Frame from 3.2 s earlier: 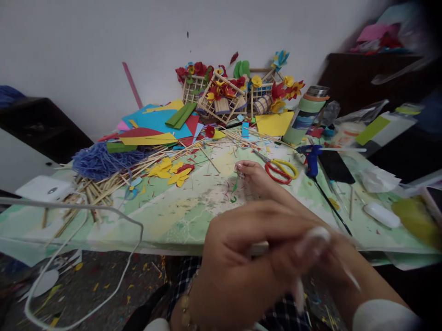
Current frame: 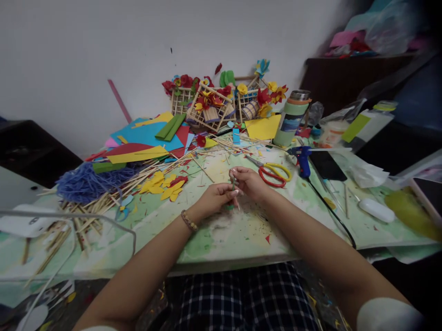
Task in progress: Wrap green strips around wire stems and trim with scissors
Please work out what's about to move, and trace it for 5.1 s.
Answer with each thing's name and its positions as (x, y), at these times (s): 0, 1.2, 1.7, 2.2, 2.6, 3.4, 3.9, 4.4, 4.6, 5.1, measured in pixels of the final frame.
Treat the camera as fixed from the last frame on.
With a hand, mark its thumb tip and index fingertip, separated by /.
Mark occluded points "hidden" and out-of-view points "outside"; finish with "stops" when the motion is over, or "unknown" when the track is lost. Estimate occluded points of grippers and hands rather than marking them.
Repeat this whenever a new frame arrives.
left hand: (242, 192)/(240, 196) (237, 188)/(238, 194) (235, 185)/(230, 192) (234, 184)/(237, 189) (237, 187)/(231, 191) (238, 192)/(234, 195) (238, 193)/(234, 196) (237, 192)/(235, 194) (238, 191)/(235, 195) (238, 195)/(238, 200)

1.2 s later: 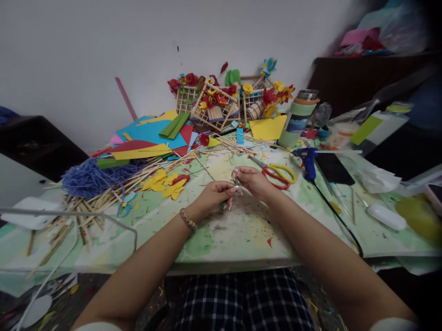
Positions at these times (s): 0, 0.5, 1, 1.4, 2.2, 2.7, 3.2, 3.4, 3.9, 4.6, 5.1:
left hand: (240, 189)/(240, 195) (238, 186)/(233, 193) (237, 185)/(240, 191) (240, 188)/(234, 192) (241, 194)/(236, 197) (240, 194)/(236, 197) (240, 193)/(237, 196) (241, 193)/(237, 196) (241, 197)/(240, 201) (242, 198)/(242, 204) (240, 196)/(239, 200)
right hand: (234, 173)/(235, 179) (236, 173)/(239, 179) (234, 173)/(234, 180) (233, 176)/(235, 182) (234, 175)/(232, 175) (235, 175)/(238, 178) (234, 174)/(235, 177) (235, 176)/(233, 178) (233, 177)/(242, 180) (231, 178)/(238, 181) (232, 181)/(232, 183)

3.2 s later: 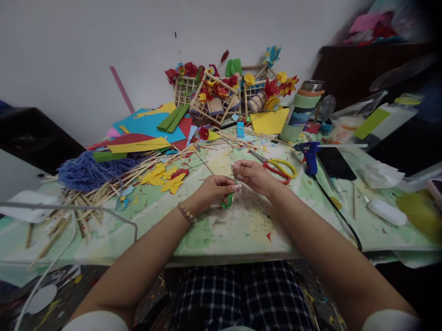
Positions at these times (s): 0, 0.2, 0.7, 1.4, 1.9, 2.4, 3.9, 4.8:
left hand: (240, 187)/(237, 190) (240, 187)/(237, 190) (240, 191)/(240, 195) (242, 192)/(242, 198) (240, 190)/(239, 194) stops
right hand: (234, 168)/(235, 170) (235, 170)/(233, 172) (233, 171)/(241, 174) (230, 172)/(238, 175) (232, 175)/(232, 177) (230, 173)/(240, 176) (236, 164)/(246, 169) (237, 162)/(241, 166)

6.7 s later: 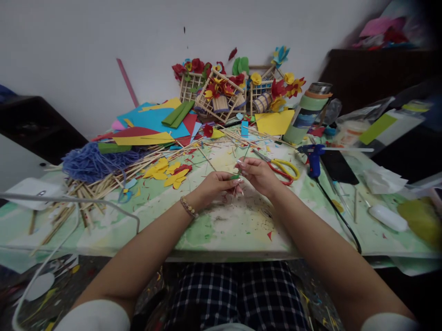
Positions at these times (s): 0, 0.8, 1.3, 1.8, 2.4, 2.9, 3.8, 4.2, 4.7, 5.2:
wire stem wrapped with green strip: (239, 172) (238, 167) (249, 157) (247, 160) (224, 177) (222, 178) (224, 182) (228, 174) (235, 175) (238, 174)
left hand: (241, 181)/(242, 187) (242, 181)/(238, 188) (242, 180)/(241, 185) (241, 179)/(240, 185) (225, 162)/(224, 166) (220, 160)/(216, 169) (219, 157)/(217, 166) (231, 168)/(230, 171) (238, 180)/(233, 187) (242, 180)/(237, 189)
right hand: (240, 165)/(241, 167) (237, 169)/(239, 174) (244, 159)/(249, 162) (242, 162)/(246, 165) (228, 191)/(235, 192) (228, 192)/(234, 195) (232, 198)/(241, 198) (231, 189)/(238, 190) (239, 162)/(234, 163) (240, 162)/(248, 167)

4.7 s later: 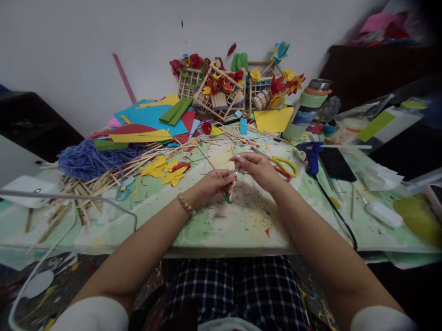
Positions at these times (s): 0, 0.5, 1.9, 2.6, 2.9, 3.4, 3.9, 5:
wire stem wrapped with green strip: (234, 173) (237, 171) (240, 170) (242, 169) (244, 167) (239, 170) (243, 172) (242, 175)
left hand: (237, 177)/(232, 185) (241, 178)/(236, 186) (240, 179)/(240, 184) (243, 180)/(241, 185) (243, 181)/(241, 185) (241, 181)/(240, 186) (243, 185)/(241, 190) (242, 195)/(239, 197)
right hand: (238, 160)/(233, 160) (239, 159)/(247, 164) (246, 152)/(246, 156) (248, 151)/(253, 158) (251, 149)/(256, 158) (243, 155)/(246, 162) (245, 152)/(249, 161) (241, 162)/(245, 167)

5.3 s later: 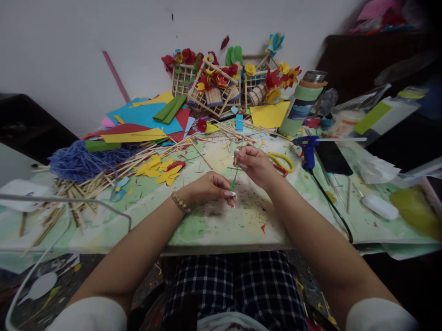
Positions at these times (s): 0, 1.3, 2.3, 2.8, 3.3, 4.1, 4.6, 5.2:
wire stem wrapped with green strip: (237, 171) (234, 173) (231, 168) (233, 167) (239, 165) (233, 166) (240, 160) (237, 152)
left hand: (234, 196)/(230, 199) (237, 187)/(233, 192) (233, 177)/(232, 181) (234, 178)/(233, 182) (237, 180)/(234, 185) (234, 177)/(230, 181) (236, 178)/(233, 182) (235, 174)/(228, 181)
right hand: (236, 157)/(242, 161) (230, 161)/(239, 167) (231, 157)/(238, 161) (236, 152)/(239, 156) (246, 145)/(251, 149) (234, 155)/(240, 159) (241, 147)/(247, 153) (231, 156)/(238, 161)

